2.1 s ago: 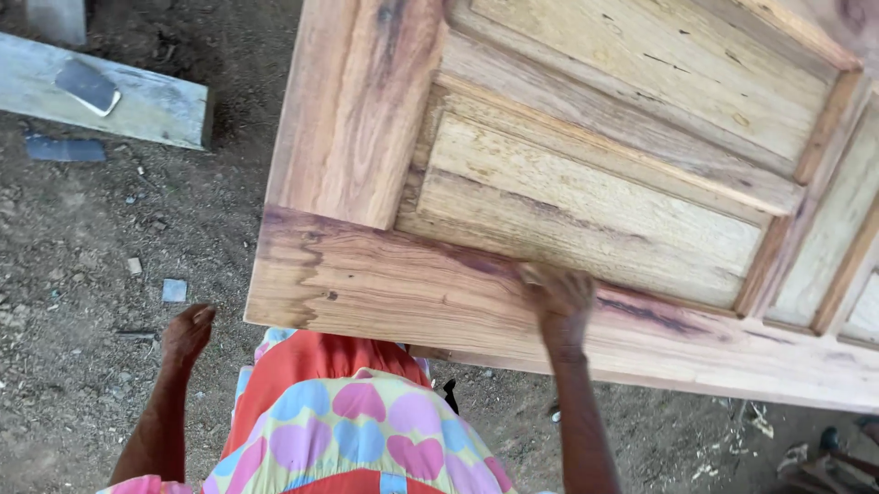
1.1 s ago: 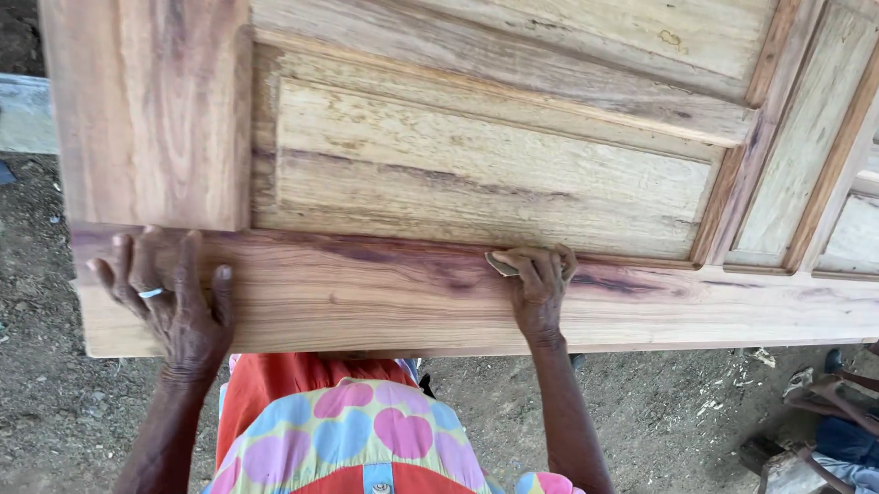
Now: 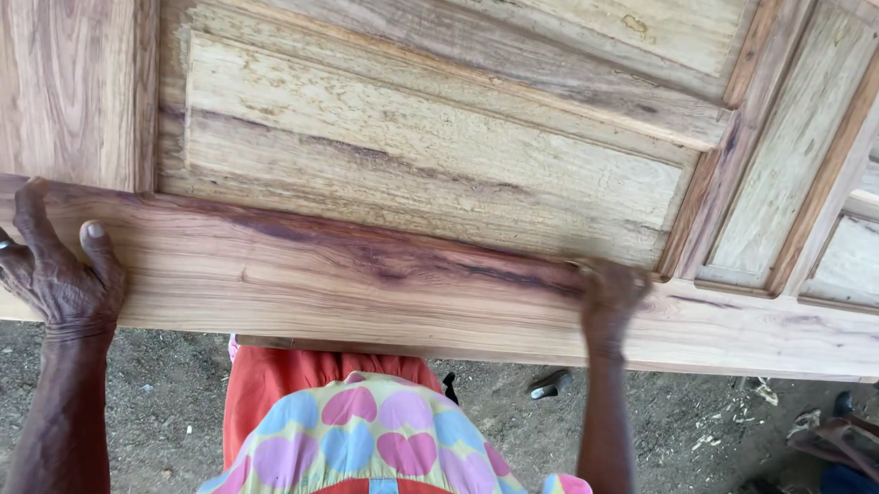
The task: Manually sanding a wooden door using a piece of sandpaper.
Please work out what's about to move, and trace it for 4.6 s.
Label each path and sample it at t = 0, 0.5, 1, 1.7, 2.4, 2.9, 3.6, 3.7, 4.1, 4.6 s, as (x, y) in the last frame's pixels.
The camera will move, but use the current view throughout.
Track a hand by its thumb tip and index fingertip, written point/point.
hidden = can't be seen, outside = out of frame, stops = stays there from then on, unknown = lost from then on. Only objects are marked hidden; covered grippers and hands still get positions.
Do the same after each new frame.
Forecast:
small folded piece of sandpaper: (584, 268) (449, 253) (588, 276) (442, 255) (441, 261) (605, 288) (525, 267) (597, 273) (508, 280) (599, 265)
left hand: (91, 236)/(40, 204) (97, 228)/(54, 197) (74, 226)/(28, 196) (71, 205)/(28, 181) (75, 205)/(29, 184) (70, 224)/(37, 199) (70, 227)/(27, 201) (76, 223)/(30, 198) (130, 230)/(90, 199) (47, 388)/(35, 371)
right hand: (591, 269)/(581, 260) (464, 249)/(451, 247) (597, 279)/(584, 272) (452, 258)/(446, 244) (448, 263)/(446, 252) (598, 285)/(601, 280) (521, 271)/(521, 260) (598, 274)/(584, 268) (521, 293)/(515, 277) (607, 275)/(608, 263)

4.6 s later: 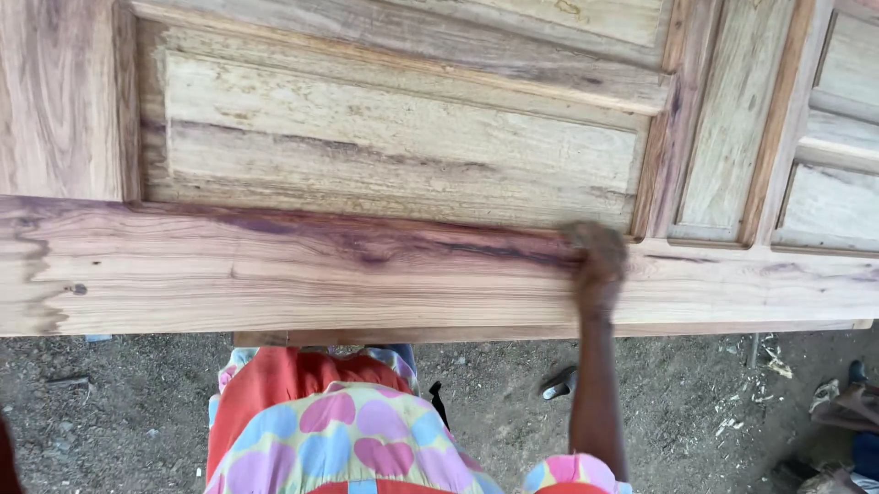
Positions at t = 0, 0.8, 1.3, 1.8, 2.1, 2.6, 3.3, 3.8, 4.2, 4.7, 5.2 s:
small folded piece of sandpaper: (573, 235) (554, 241) (493, 234) (581, 251) (481, 240) (537, 249) (547, 257) (381, 236) (551, 244) (417, 240) (524, 241)
left hand: (58, 398)/(47, 383) (179, 351)/(172, 348) (140, 402)/(135, 411) (158, 381)/(154, 382) (175, 406)/(172, 415) (120, 333)/(64, 336) (89, 284)/(41, 274) (119, 277)/(82, 263) (111, 274)/(75, 260) (112, 271)/(77, 259) (107, 277)/(74, 268)
right hand: (582, 244)/(581, 232) (569, 250)/(559, 241) (517, 241)/(500, 225) (592, 255)/(580, 243) (500, 243)/(484, 236) (550, 255)/(540, 242) (544, 259)/(531, 253) (409, 239)/(397, 227) (561, 251)/(549, 239) (437, 244)/(430, 231) (535, 240)/(528, 233)

